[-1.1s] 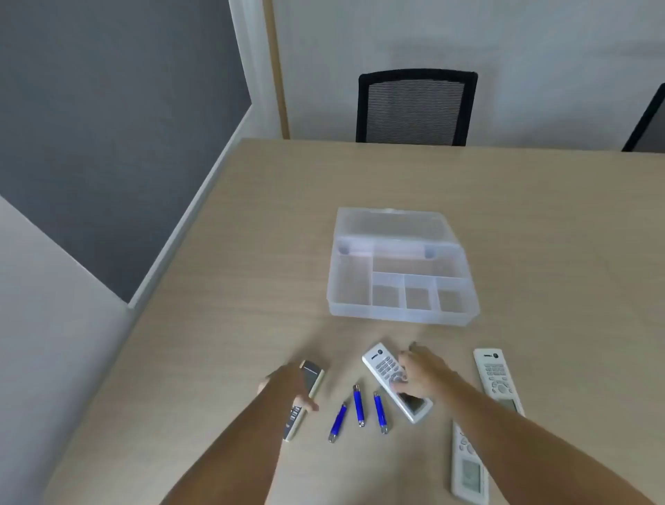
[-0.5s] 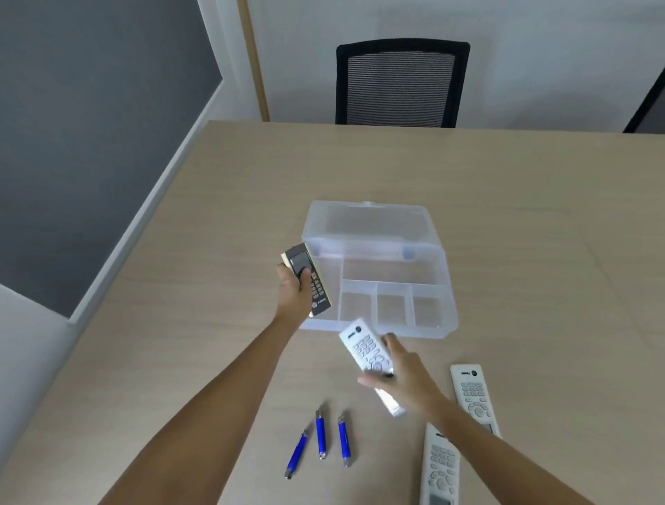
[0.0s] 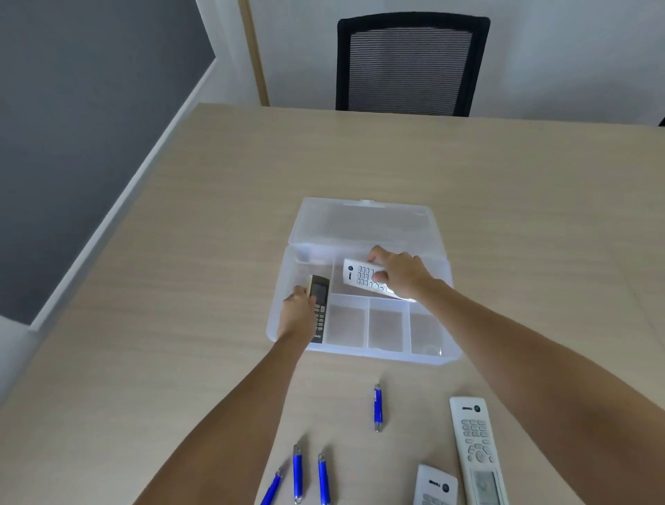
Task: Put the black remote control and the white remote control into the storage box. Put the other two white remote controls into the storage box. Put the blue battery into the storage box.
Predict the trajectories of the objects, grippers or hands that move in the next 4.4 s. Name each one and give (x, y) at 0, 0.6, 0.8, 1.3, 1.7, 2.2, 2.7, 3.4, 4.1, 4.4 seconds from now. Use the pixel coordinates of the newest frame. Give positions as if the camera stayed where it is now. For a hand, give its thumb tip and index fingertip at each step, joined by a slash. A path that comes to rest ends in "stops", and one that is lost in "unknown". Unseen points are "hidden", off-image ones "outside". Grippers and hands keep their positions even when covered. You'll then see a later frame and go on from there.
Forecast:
white remote control: (378, 280) (370, 291) (372, 295) (372, 295) hidden hidden hidden hidden hidden hidden
white remote control: (434, 495) (434, 495) (434, 495) outside (404, 294) (370, 283) (375, 286) hidden hidden hidden
white remote control: (478, 454) (478, 454) (478, 454) (481, 457) (470, 444) (523, 383) (396, 274) (369, 281) stops
blue battery: (271, 490) (271, 490) (271, 490) (271, 490) (271, 490) (271, 490) (271, 490) (271, 490) (281, 443) (275, 433)
blue battery: (297, 474) (297, 474) (297, 474) (297, 474) (297, 474) (297, 474) (297, 474) (297, 474) (297, 474) (324, 435)
blue battery: (378, 407) (378, 407) (378, 407) (378, 407) (378, 407) (378, 407) (378, 407) (378, 407) (377, 457) (322, 489)
left hand: (308, 295)/(303, 299) (318, 302)/(316, 276) (389, 429)/(413, 418) outside/(428, 498) (429, 311)/(416, 281) (378, 282)/(384, 270) (313, 286)/(305, 268) (289, 310)/(281, 291) (282, 457)/(275, 441) (265, 451)/(264, 432)
right hand: (377, 272)/(373, 262) (395, 288)/(387, 266) (492, 379)/(491, 366) (466, 462)/(494, 462) (462, 463)/(483, 441) (534, 387)/(520, 373) (409, 269)/(396, 260) (355, 280)/(361, 266) (381, 471)/(383, 469) (322, 492)/(329, 497)

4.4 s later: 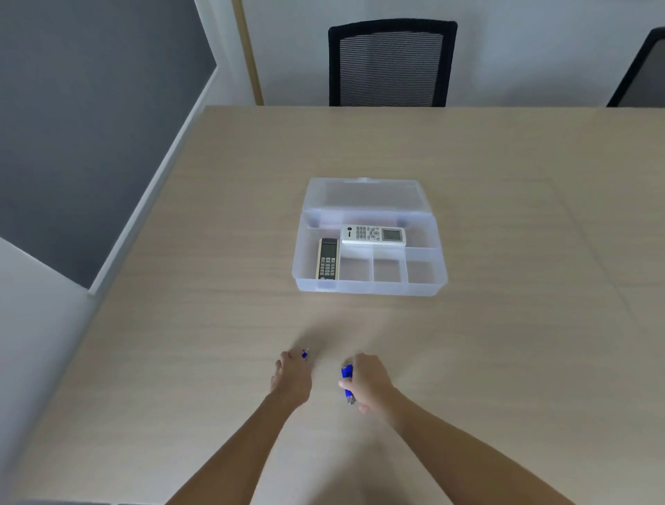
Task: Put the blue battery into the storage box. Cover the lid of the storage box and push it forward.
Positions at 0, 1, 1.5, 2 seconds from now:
blue battery: (303, 357) (389, 259) (397, 271) (404, 282)
blue battery: (343, 351) (398, 264) (405, 274) (411, 282)
blue battery: (347, 387) (430, 252) stops
blue battery: (348, 376) (432, 259) stops
left hand: (299, 364)/(296, 354) (405, 262)/(398, 252) (423, 270)/(418, 260) (345, 277)/(295, 251)
right hand: (347, 384)/(353, 385) (416, 262)/(421, 256) (430, 207)/(449, 207) (416, 218)/(419, 211)

